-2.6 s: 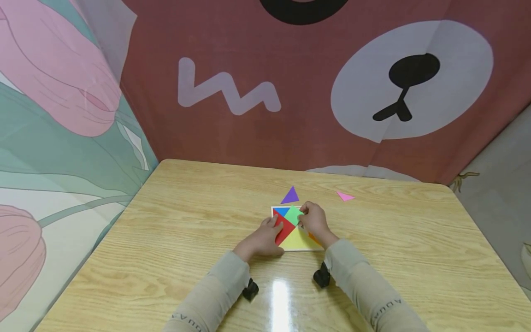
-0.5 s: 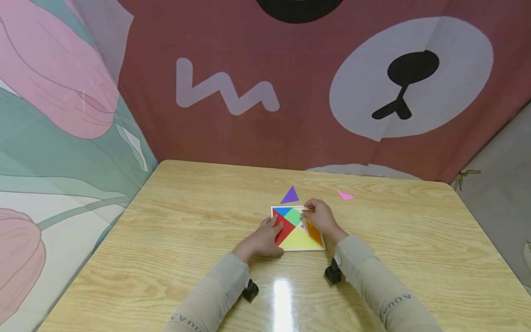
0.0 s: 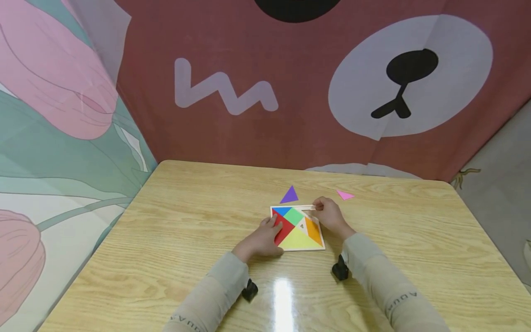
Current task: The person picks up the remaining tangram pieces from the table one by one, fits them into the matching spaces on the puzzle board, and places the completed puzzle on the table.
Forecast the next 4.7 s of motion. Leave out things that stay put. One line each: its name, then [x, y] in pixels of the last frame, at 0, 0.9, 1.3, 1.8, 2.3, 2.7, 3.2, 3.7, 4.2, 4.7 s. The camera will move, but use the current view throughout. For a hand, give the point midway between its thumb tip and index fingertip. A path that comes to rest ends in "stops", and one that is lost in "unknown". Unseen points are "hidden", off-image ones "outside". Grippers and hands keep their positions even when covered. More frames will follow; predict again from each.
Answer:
right hand: [315, 209] [325, 207] [328, 206] [334, 203] [337, 200] [337, 201] [338, 201] [342, 197] stops

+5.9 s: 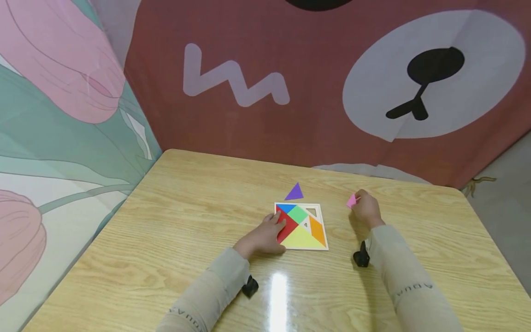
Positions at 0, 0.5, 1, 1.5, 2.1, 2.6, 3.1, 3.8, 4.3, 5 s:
pink triangle tangram piece: [352, 200] [351, 202] [345, 205] [338, 208] [332, 210] [328, 211] [323, 213] [317, 216] [315, 217] [311, 218]
right hand: [358, 202] [357, 199] [351, 201] [345, 204] [337, 207] [334, 207] [328, 209] [322, 213] [320, 214] [316, 215]

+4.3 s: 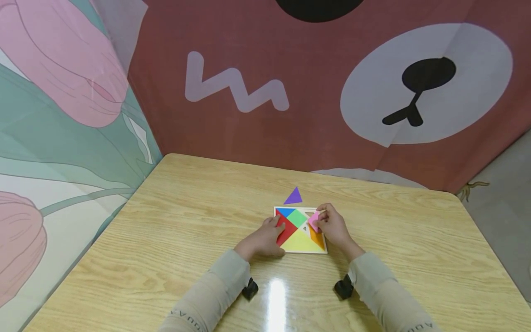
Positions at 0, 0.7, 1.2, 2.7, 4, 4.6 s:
right hand: [319, 217] [315, 218] [313, 220] [308, 222] [308, 227] [309, 229]

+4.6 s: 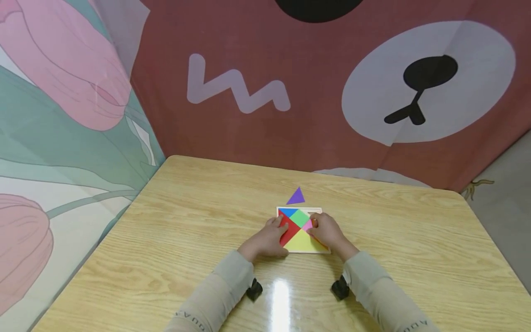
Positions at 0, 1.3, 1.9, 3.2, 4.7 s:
right hand: [312, 229] [311, 217] [310, 211] [303, 206] [296, 196]

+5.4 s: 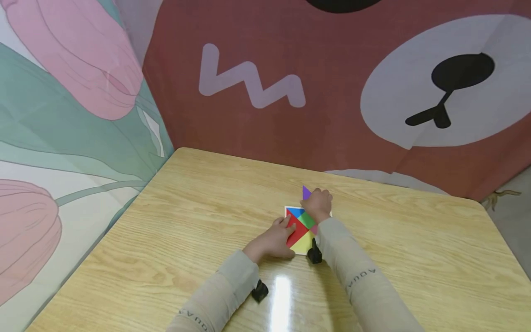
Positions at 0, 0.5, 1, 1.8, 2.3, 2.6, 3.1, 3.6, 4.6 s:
purple triangle tangram piece: [307, 194] [308, 193] [310, 195] [318, 191] [320, 194] [320, 198] [320, 202] [321, 205] [325, 208]
right hand: [310, 199] [314, 197] [318, 196] [326, 191] [327, 193] [328, 197] [328, 200] [329, 202] [333, 205]

